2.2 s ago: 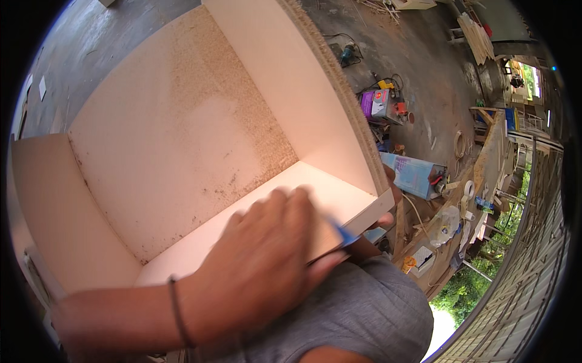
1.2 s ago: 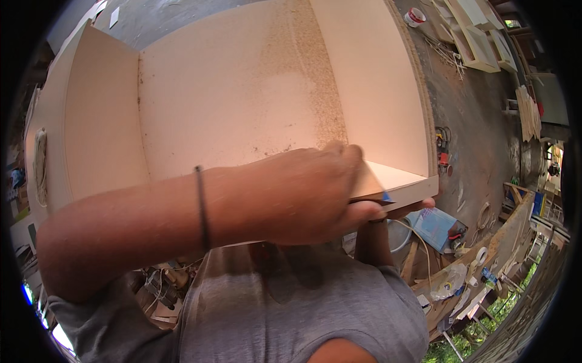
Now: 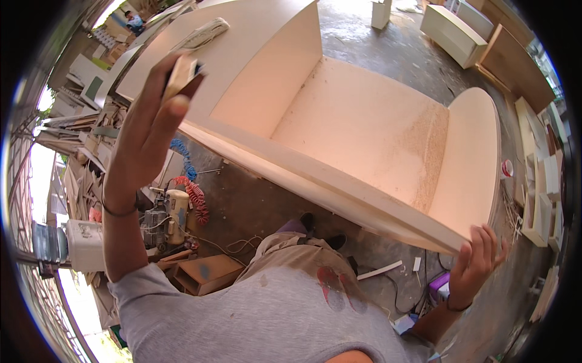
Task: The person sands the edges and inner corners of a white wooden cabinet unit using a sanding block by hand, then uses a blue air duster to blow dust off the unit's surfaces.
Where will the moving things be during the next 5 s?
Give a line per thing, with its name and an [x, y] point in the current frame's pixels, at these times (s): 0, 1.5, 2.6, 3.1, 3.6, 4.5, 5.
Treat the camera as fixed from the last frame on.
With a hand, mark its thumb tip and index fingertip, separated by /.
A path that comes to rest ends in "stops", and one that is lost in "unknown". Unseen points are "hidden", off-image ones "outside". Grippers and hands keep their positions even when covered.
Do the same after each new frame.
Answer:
wooden sanding block with blue sandpaper: [183, 78] [176, 207] [192, 256] hidden hidden hidden hidden
off-white cloth rag: [202, 35] [202, 35] [202, 35] [202, 35] [202, 35] [202, 35] [184, 19]
left hand: [179, 99]/[184, 64] [167, 201]/[186, 183] [197, 254]/[183, 256] [177, 309]/[169, 320] [187, 226]/[187, 230] [142, 162]/[152, 164] [148, 176]/[157, 179]
right hand: [466, 245]/[475, 231] [285, 140]/[294, 140] [294, 204]/[296, 202] [242, 201]/[243, 200] [205, 181]/[207, 182] [108, 99]/[111, 95] [190, 37]/[198, 32]

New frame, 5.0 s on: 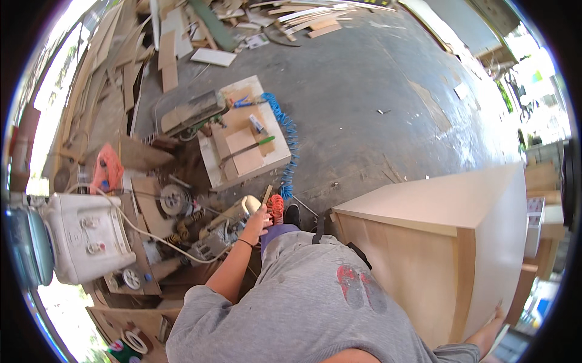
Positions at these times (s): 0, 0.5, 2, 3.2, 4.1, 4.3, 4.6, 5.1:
blue air duster gun: [244, 103] [244, 103] [270, 89] [485, 204] [487, 158] [489, 157] [481, 143] [489, 158]
blue coiled air hose: [289, 138] [289, 138] [294, 146] [371, 145] [443, 127] [453, 129] [474, 119] [480, 133]
left hand: [263, 205]/[266, 210] [253, 219]/[260, 224] [383, 128]/[384, 141] [445, 122]/[444, 136] [455, 113]/[449, 116] [466, 132]/[460, 135] [475, 148]/[469, 150] [480, 174]/[474, 175]
right hand: [502, 258]/[504, 251] [546, 136]/[544, 121] [288, 100]/[280, 97] [492, 191]/[463, 194] [491, 141]/[483, 146] [494, 140]/[487, 148] [502, 125]/[488, 124] [503, 145]/[498, 154]

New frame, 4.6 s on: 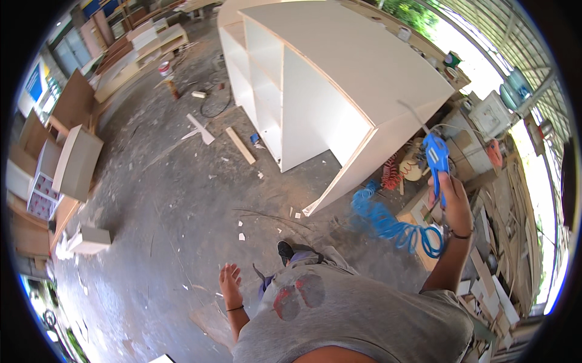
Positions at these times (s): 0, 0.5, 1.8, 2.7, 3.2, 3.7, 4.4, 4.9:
blue air duster gun: [436, 156] [345, 175] [286, 84] [279, 127] [266, 120] [262, 144] [228, 92] [240, 32]
blue coiled air hose: [397, 229] [311, 245] [274, 168] [273, 189] [255, 174] [252, 194] [236, 116] [212, 69]
left hand: [226, 266]/[229, 264] [212, 224]/[217, 224] [179, 208]/[182, 209] [161, 191]/[165, 196] [164, 225]/[166, 228] [142, 215]/[145, 221] [168, 128]/[170, 132] [175, 135]/[178, 132]
right hand: [445, 173]/[432, 187] [345, 199]/[329, 192] [277, 85]/[289, 94] [273, 123]/[285, 129] [263, 115]/[266, 124] [259, 143]/[268, 148] [221, 95]/[234, 92] [233, 36]/[246, 32]

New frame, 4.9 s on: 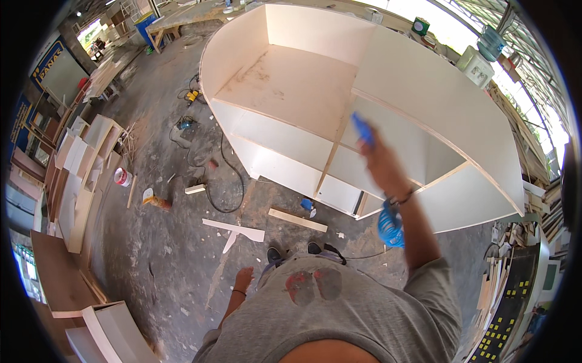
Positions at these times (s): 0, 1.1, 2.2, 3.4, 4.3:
blue air duster gun: [363, 130] [321, 44] [371, 64] [299, 79] [336, 110]
blue coiled air hose: [391, 226] [396, 166] [418, 187] [374, 192] [401, 210]
left hand: [255, 274]/[253, 267] [267, 304]/[262, 304] [270, 306]/[272, 306] [273, 319]/[276, 318] [269, 313]/[272, 314]
right hand: [361, 143]/[366, 123] [313, 40]/[320, 51] [356, 59]/[373, 70] [291, 74]/[295, 80] [324, 112]/[334, 116]

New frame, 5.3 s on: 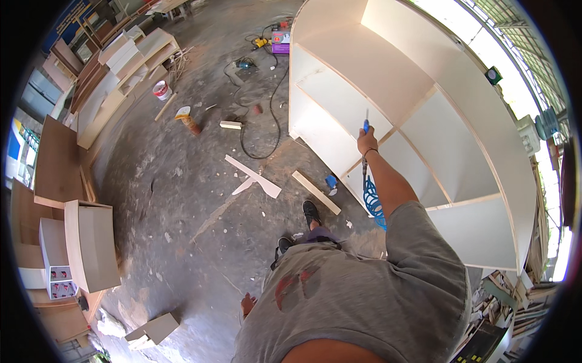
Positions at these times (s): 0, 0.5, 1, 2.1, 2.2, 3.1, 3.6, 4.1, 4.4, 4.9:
blue air duster gun: [366, 126] [370, 132] hidden [341, 151] [346, 161] [344, 184] [351, 202] [374, 262] [393, 277] [390, 293]
blue coiled air hose: [373, 201] [366, 179] [368, 181] [380, 205] [382, 209] [369, 225] [386, 231] [382, 272] [402, 276] [404, 287]
left hand: [246, 291]/[250, 293] [253, 284]/[254, 286] [263, 286]/[266, 288] [273, 293]/[277, 293] [276, 293]/[279, 294] [268, 300]/[271, 303] [244, 289]/[246, 291] [230, 265]/[229, 267] [250, 264]/[248, 263] [298, 286]/[294, 284]
right hand: [361, 128]/[368, 128] [377, 120]/[372, 121] [363, 114]/[362, 120] [342, 157]/[348, 158] [344, 164]/[351, 164] [340, 186]/[348, 185] [346, 207]/[352, 205] [371, 261]/[374, 264] [390, 276]/[393, 280] [388, 294]/[385, 297]

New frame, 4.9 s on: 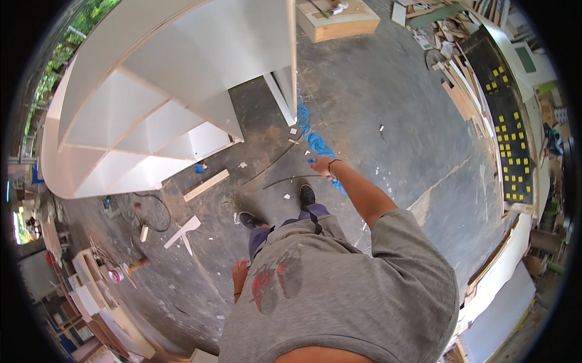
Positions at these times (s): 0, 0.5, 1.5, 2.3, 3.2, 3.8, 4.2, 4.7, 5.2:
blue air duster gun: [313, 162] [391, 176] hidden [318, 63] [314, 39] outside outside outside outside
blue coiled air hose: [315, 141] [344, 132] [337, 76] [324, 54] [332, 28] outside outside [403, 7] [401, 18]
left hand: [242, 260]/[244, 259] [247, 182]/[245, 182] [272, 29]/[246, 48] [256, 23]/[227, 69] [258, 53]/[245, 78] [265, 46]/[252, 61] outside outside outside
right hand: [309, 167]/[317, 168] [380, 174]/[387, 179] [341, 75]/[345, 76] [318, 61]/[322, 70] [320, 37]/[313, 44] outside outside outside outside

